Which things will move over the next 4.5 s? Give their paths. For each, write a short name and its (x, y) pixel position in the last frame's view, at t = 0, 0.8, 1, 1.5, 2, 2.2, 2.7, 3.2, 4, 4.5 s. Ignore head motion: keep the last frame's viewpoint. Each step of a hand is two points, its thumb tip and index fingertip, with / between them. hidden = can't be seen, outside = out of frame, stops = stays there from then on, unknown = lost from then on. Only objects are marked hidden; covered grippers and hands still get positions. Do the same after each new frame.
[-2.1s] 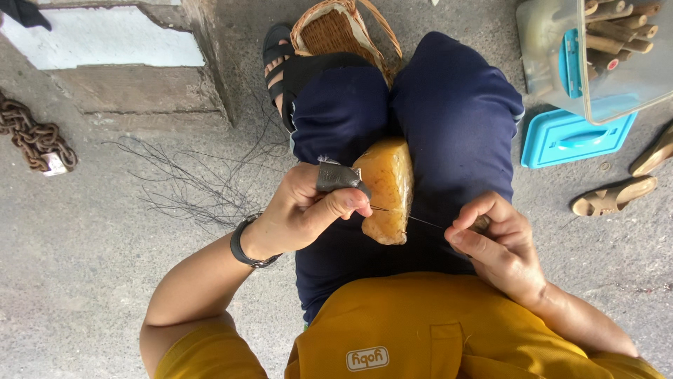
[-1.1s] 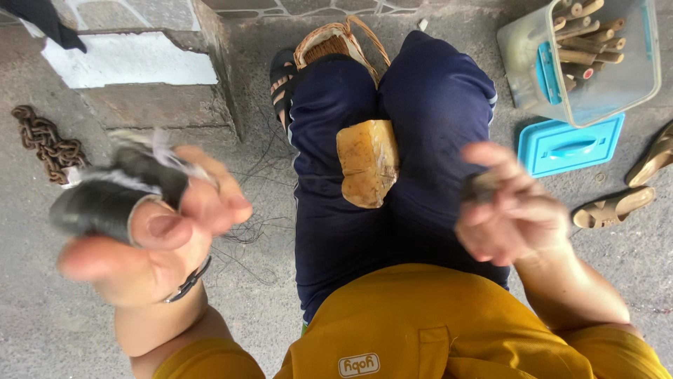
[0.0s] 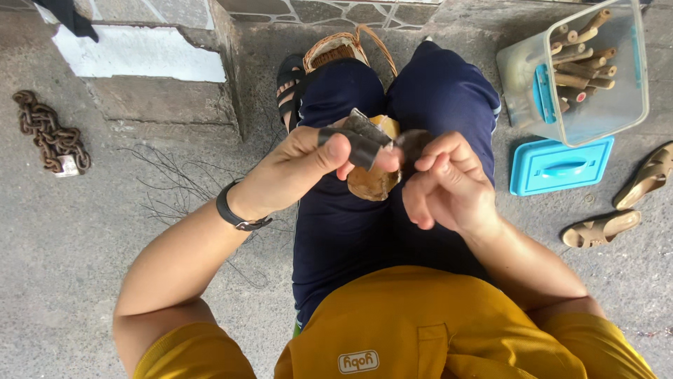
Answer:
yellow wax block: (373, 166) (373, 166) (373, 166) (373, 166) (373, 166) (373, 166) (373, 166) (373, 166) (445, 164) (499, 186)
length of black thread: hidden hidden hidden (384, 149) (383, 138) (404, 145) hidden hidden hidden (505, 165)
left hand: (347, 148)/(376, 181) (357, 137)/(374, 172) (342, 121)/(362, 161) (342, 109)/(361, 147) (319, 136)/(353, 167) (318, 152)/(356, 174) (303, 127)/(348, 156) (276, 109)/(332, 130) (427, 196)/(431, 119) (477, 214)/(488, 144)
right hand: (445, 163)/(426, 168) (416, 159)/(401, 176) (416, 159)/(405, 175) (422, 163)/(405, 173) (407, 168)/(401, 145) (412, 172)/(401, 170) (421, 166)/(413, 160) (421, 138)/(412, 141) (545, 110)/(543, 110) (566, 121)/(564, 116)

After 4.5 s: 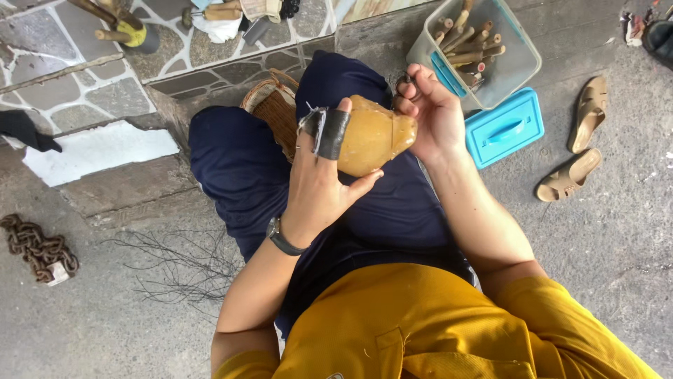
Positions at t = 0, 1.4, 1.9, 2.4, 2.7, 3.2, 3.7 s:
yellow wax block: (373, 137) (364, 219) (349, 130) (261, 103) (272, 111) (209, 113) (178, 153)
length of black thread: (394, 126) (364, 114) (449, 89) hidden hidden hidden hidden
left hand: (382, 172)/(345, 105) (328, 216)/(381, 210) (364, 176)/(319, 142) (222, 109)/(290, 102) (236, 121)/(294, 109) (184, 137)/(229, 107) (179, 155)/(205, 143)
right hand: (419, 74)/(416, 72) (377, 46)/(374, 49) (559, 57)/(552, 61) unknown

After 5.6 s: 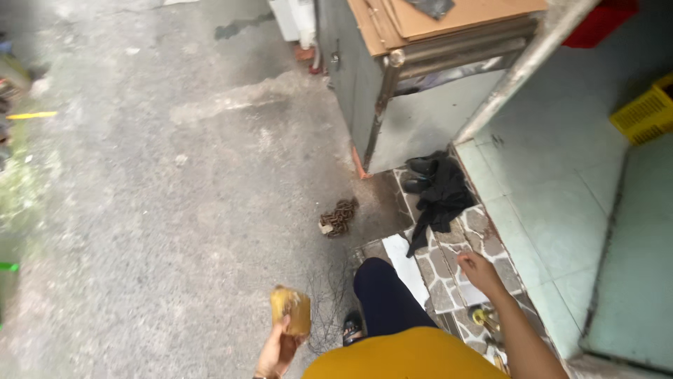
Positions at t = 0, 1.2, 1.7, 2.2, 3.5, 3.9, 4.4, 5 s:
yellow wax block: (291, 311) hidden hidden (225, 90) outside outside outside outside
right hand: (459, 259)/(456, 260) outside outside outside outside outside outside outside

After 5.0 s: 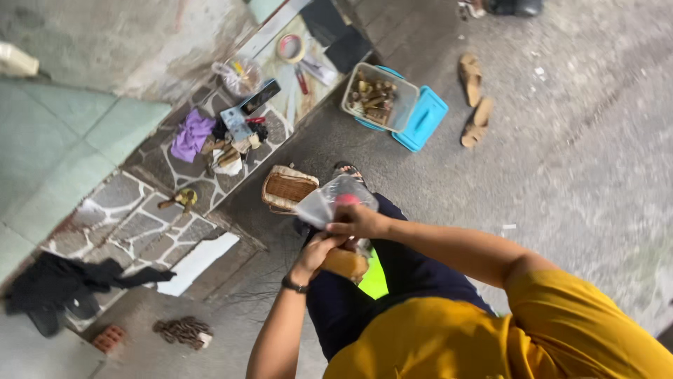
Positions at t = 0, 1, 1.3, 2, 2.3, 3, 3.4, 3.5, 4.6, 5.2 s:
yellow wax block: (345, 264) (331, 221) (363, 263) (368, 277) (371, 277) (368, 271) (365, 277) (370, 280) (374, 284) (376, 288)
clear zip bag: (339, 204) (305, 187) (327, 225) (356, 244) (356, 245) (349, 245) (353, 240) (351, 241) (360, 246) (363, 244)
red spool of grey thread: (347, 202) (301, 201) (327, 243) hidden hidden hidden hidden hidden (359, 256) (364, 242)
left hand: (347, 238)/(353, 235) (324, 200)/(332, 207) (360, 247)/(364, 248) (360, 264)/(362, 262) (367, 261)/(367, 262) (359, 256)/(361, 260) (355, 262)/(361, 268) (359, 263)/(365, 268) (365, 267)/(368, 271) (370, 267)/(372, 273)
right hand: (327, 228)/(331, 223) (316, 195)/(318, 198) (355, 236)/(351, 234) (366, 252)/(365, 251) (365, 265)/(364, 260) (361, 259)/(361, 257) (363, 254)/(361, 252) (363, 259)/(361, 257) (372, 237)/(370, 237) (364, 239)/(362, 238)

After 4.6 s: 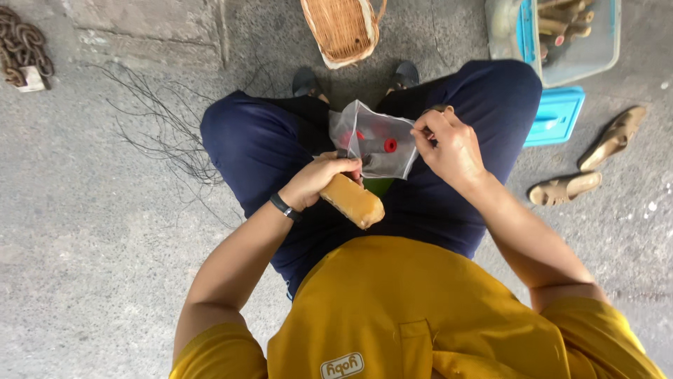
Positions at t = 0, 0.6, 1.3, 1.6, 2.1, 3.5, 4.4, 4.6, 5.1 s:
yellow wax block: (351, 200) (351, 206) (332, 210) (329, 209) (373, 131) (378, 130) (433, 22) (447, 6) (433, 62)
clear zip bag: (373, 140) (378, 143) (360, 152) (368, 153) (384, 88) (350, 90) (327, 91) stops
red spool of grey thread: (370, 141) (370, 153) (393, 141) (436, 107) (527, 39) outside (444, 82) (440, 74) (428, 43)
left hand: (365, 162)/(361, 174) (374, 168)/(366, 181) (352, 172)/(347, 184) (352, 171)/(342, 182) (381, 104)/(375, 113) (376, 80)/(377, 95) (422, 4)/(429, 7) outside (430, 19)/(442, 23)
right hand: (416, 133)/(417, 130) (376, 147)/(375, 144) (425, 155)/(413, 131) (467, 130)/(459, 90) (551, 66)/(526, 42) (599, 7)/outside (446, 82)/(451, 73) (467, 53)/(472, 40) (505, 28)/(501, 32)

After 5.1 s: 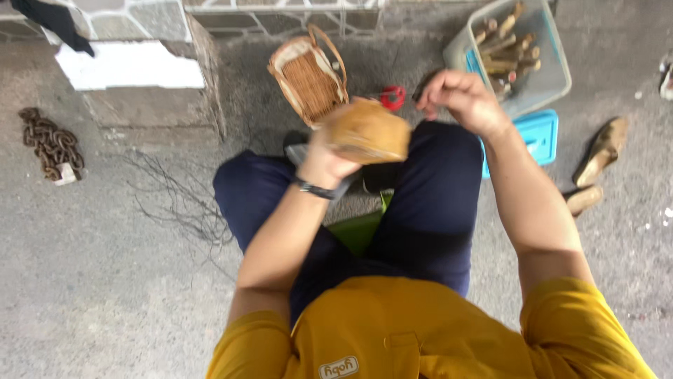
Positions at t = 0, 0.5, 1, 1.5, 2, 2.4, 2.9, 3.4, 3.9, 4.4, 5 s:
yellow wax block: (368, 133) (337, 172) (332, 197) (333, 197) (320, 191) (313, 196) (319, 187) (319, 224) (348, 246) (360, 210) (359, 194)
left hand: (357, 102)/(369, 103) (298, 164)/(341, 151) (334, 191)/(318, 158) (306, 180)/(322, 163) (284, 171)/(306, 158) (277, 178)/(304, 158) (285, 167)/(295, 161) (300, 186)/(310, 189) (354, 210)/(353, 218) (350, 186)/(339, 192) (351, 178)/(335, 188)
right hand: (430, 94)/(427, 97) (322, 97)/(312, 94) (320, 200)/(315, 188) (344, 208)/(330, 193) (339, 214)/(333, 207) (337, 215)/(330, 209) (337, 235)/(330, 232) (375, 161)/(373, 161) (356, 170)/(356, 167) (341, 187)/(352, 188) (343, 187)/(352, 185)

